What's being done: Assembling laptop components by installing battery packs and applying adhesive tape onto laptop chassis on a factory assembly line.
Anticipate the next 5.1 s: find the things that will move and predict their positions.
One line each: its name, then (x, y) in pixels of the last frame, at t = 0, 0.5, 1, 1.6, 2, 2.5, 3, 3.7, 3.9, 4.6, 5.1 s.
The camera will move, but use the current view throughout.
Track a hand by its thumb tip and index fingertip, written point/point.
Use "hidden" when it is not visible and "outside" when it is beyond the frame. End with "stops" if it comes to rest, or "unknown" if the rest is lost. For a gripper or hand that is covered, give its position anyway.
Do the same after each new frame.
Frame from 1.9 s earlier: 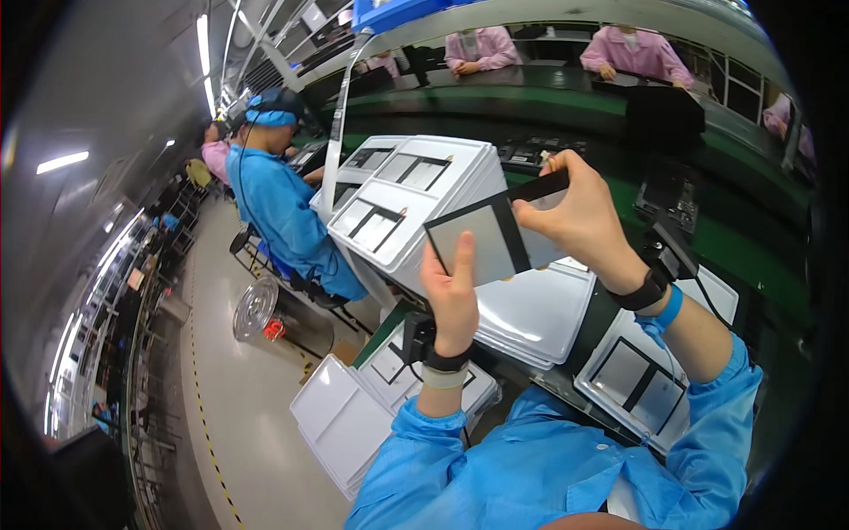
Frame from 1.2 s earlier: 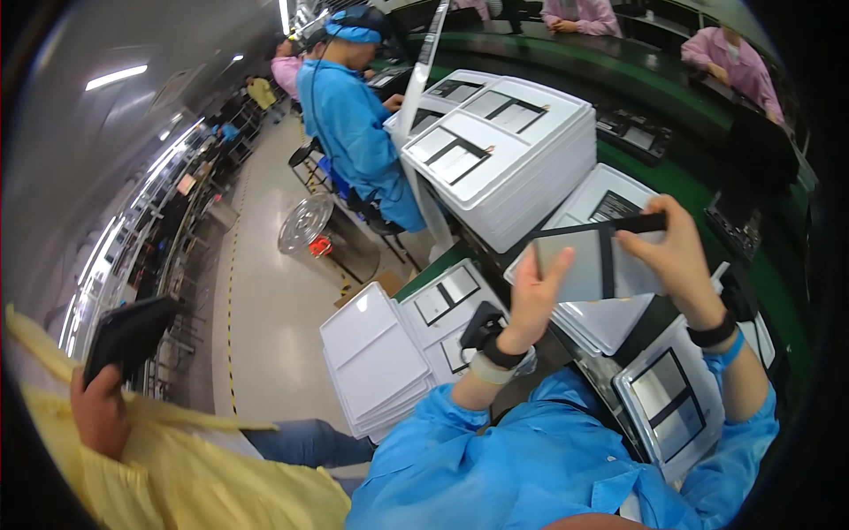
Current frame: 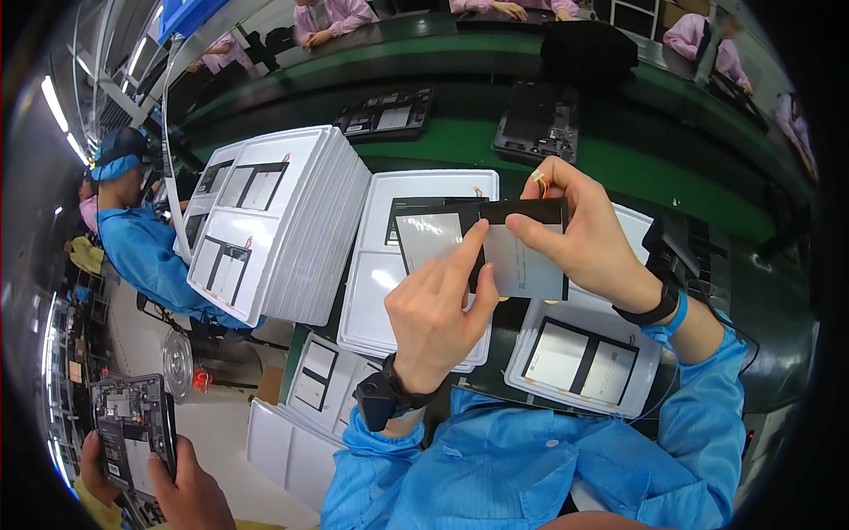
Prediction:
silver battery pack with black stripe: (480, 249) (490, 253) (603, 243) (616, 260) stops
battery pack with black label: (431, 207) (431, 207) (431, 207) (431, 207) (431, 207) (431, 207) (431, 207) (431, 207) (431, 207) (431, 207) (443, 221)
dark open laptop chassis: (537, 122) (537, 122) (537, 122) (526, 121) (529, 124) (549, 114) (600, 140) (617, 144) (617, 145) (617, 150) (618, 136)
left hand: (476, 266)/(479, 223) (485, 274)/(485, 230) (486, 185)/(488, 193) (497, 163)/(466, 134) (496, 133)/(483, 135) (543, 124)/(540, 124) (612, 198)/(602, 182) (510, 260)/(505, 249) (463, 273)/(456, 257) (411, 279)/(412, 255) (443, 236)/(433, 196)
right hand: (513, 226)/(529, 202) (522, 227)/(540, 205) (636, 216)/(641, 220) (644, 250)/(658, 236) (640, 233)/(651, 216) (635, 219)/(637, 209) (652, 187)/(632, 190) (680, 147)/(671, 143) unknown

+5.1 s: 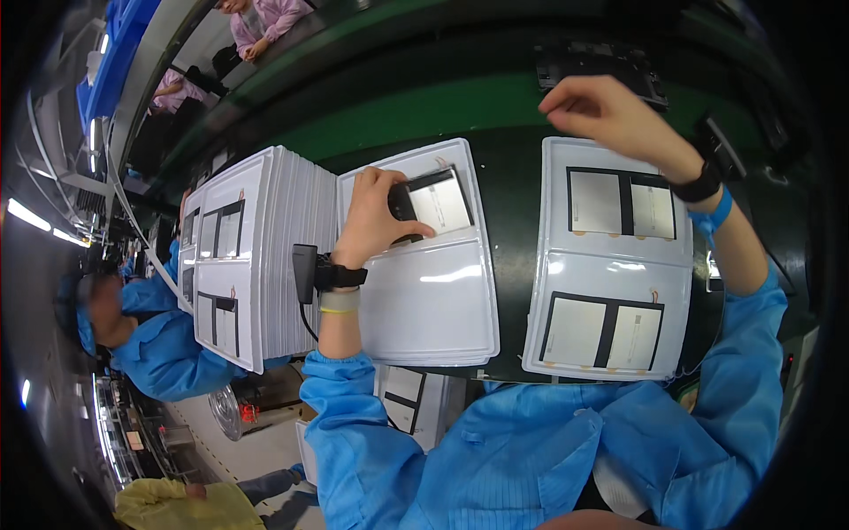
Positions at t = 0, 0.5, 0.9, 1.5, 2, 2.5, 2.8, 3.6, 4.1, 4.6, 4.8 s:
battery pack with black label: (418, 208) (447, 183) (455, 170) (420, 178) (407, 182) (386, 193) (378, 189) (578, 200) (627, 116) (690, 86) (686, 68)
dark open laptop chassis: (600, 73) (600, 73) (600, 73) (600, 73) (600, 73) (600, 73) (600, 73) (600, 73) (600, 73) (601, 60) (608, 57)
tan adhesive backing strips: hidden hidden hidden (471, 130) (437, 176) (432, 208) (544, 208) hidden hidden hidden hidden
left hand: (425, 222)/(402, 182) (448, 172)/(437, 155) (451, 157)/(440, 152) (408, 159)/(419, 143) (380, 170)/(411, 138) (353, 187)/(386, 151) (339, 176)/(390, 136) (573, 250)/(570, 136) (571, 98)/(550, 49) (561, 77)/(531, 54) (598, 94)/(580, 82)
right hand: (558, 120)/(548, 112) (504, 148)/(496, 131) (482, 158)/(482, 151) (490, 128)/(491, 121) (468, 161)/(464, 153) (447, 245)/(447, 233) (558, 225)/(562, 211) (782, 275)/(778, 260) (680, 112)/(680, 104) (737, 80)/(734, 74) (729, 67)/(726, 61)

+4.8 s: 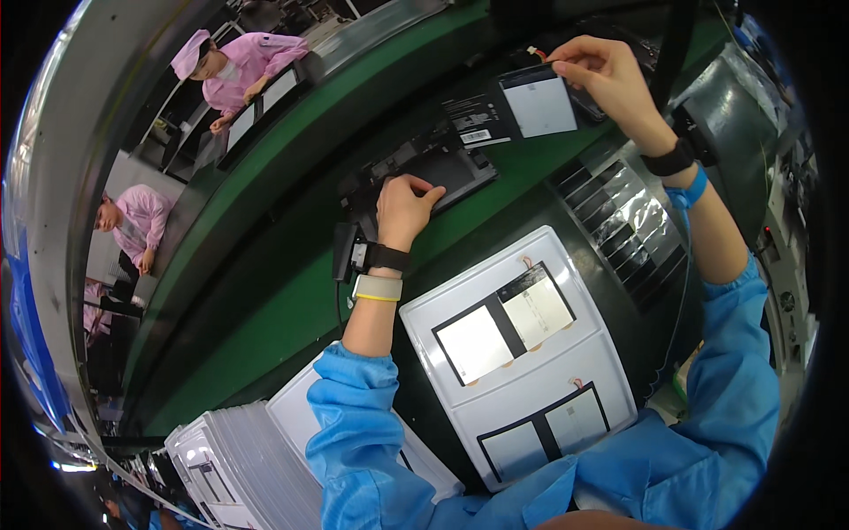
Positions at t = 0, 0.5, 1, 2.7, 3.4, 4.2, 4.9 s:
battery pack with black label: (509, 109) (466, 125) (449, 139) (371, 226) (361, 236) (375, 211) (554, 222)
dark open laptop chassis: (418, 175) (414, 186) (405, 191) (365, 216) (353, 221) (351, 185) (522, 125)
left hand: (438, 193)/(416, 188) (427, 194)/(412, 190) (416, 210)/(401, 202) (359, 273)/(334, 214) (380, 254)/(346, 215) (310, 224)/(273, 213) (378, 266)/(338, 222)
right hand: (557, 67)/(551, 60) (501, 82)/(494, 77) (485, 96)/(479, 94) (412, 234)/(392, 172) (386, 252)/(366, 209) (405, 176)/(446, 115) (524, 139)/(619, 44)

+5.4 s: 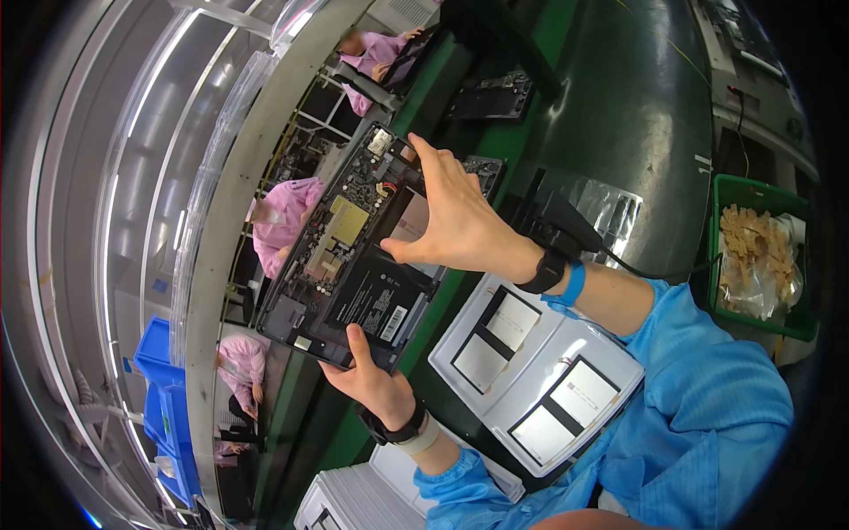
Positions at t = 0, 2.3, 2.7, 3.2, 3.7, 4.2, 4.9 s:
silver battery pack with black stripe: (497, 339) (491, 335) (466, 335) (458, 332) (459, 332) (506, 208) (722, 84)
battery pack with black label: (393, 281) (356, 393) stops
dark open laptop chassis: (356, 252) (354, 389) stops
left hand: (352, 326)/(331, 317) (516, 341)/(465, 320) (488, 332)/(440, 322) (473, 331)/(430, 321) (494, 335)/(429, 321) (512, 248)/(449, 195) (714, 121)/(701, 123)
right hand: (392, 244)/(418, 137) (540, 167)/(513, 160) (502, 304)/(485, 288) (505, 289)/(500, 283) (493, 329)/(487, 321) (547, 205)/(538, 205) (738, 89)/(737, 93)

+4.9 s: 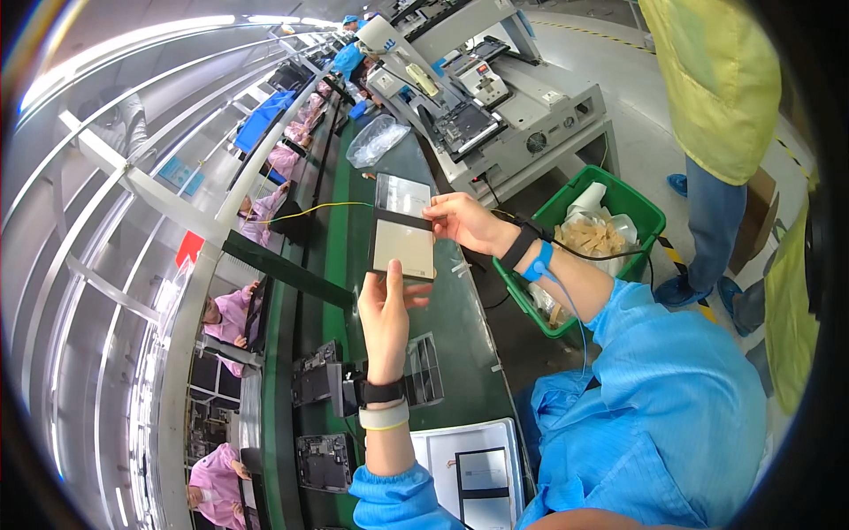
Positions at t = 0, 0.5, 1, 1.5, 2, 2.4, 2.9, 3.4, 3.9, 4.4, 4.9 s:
silver battery pack with black stripe: (403, 225) (394, 255) (392, 269) (383, 274) (370, 380) (363, 467) (367, 468) (357, 473) (366, 464) (346, 478) (349, 490)
tan adhesive backing strips: hidden hidden hidden hidden hidden hidden (365, 446) (362, 450) (384, 465) (369, 473) (374, 371)
left hand: (396, 263)/(403, 265) (388, 294)/(398, 297) (390, 314)/(399, 312) (378, 316)/(392, 316) (397, 396)/(332, 388) (390, 461)/(350, 473) (368, 472)/(356, 474) (356, 480)/(348, 468) (387, 467)/(351, 462) (359, 477)/(346, 472) (338, 498)/(348, 472)
right hand: (426, 208)/(426, 212) (383, 239)/(378, 239) (383, 220)/(376, 231) (378, 251)/(370, 245) (376, 370)/(364, 357) (368, 445)/(368, 445) (368, 450)/(366, 450) (373, 446)/(371, 443) (381, 464)/(377, 461) (391, 483)/(385, 479) (398, 349)/(393, 346)

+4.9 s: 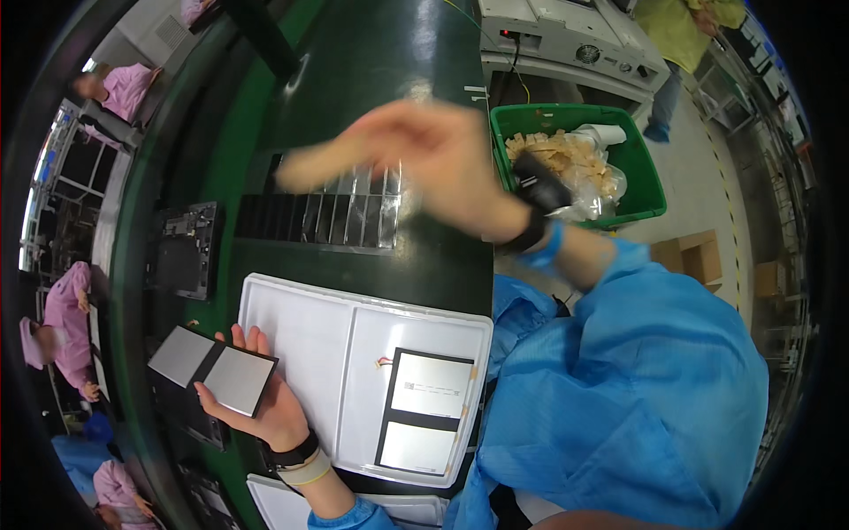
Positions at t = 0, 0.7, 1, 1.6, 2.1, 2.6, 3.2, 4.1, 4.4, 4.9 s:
silver battery pack with black stripe: (212, 368) (270, 312) (177, 370) (121, 274) (112, 139) (125, 134) (130, 269) (201, 357) (201, 367) (203, 376)
dark open laptop chassis: (188, 413) (188, 413) (188, 413) (199, 394) (184, 321) (188, 320) (203, 340) (194, 360) (195, 362) (192, 376)
left hand: (197, 383)/(213, 333) (310, 336)/(217, 307) (214, 382)/(140, 376) (209, 424)/(215, 429) (195, 348)/(201, 356) (162, 322)/(152, 337) (193, 354)/(196, 378) (235, 404)/(167, 396) (229, 401)/(174, 388) (232, 410)/(183, 396)
right hand: (381, 142)/(370, 135) (270, 157)/(266, 173) (141, 314)/(132, 309) (97, 210)/(91, 206) (129, 61)/(125, 51) (142, 68)/(141, 58) (116, 203)/(113, 195) (189, 313)/(180, 302) (192, 324)/(184, 314) (233, 350)/(182, 328)

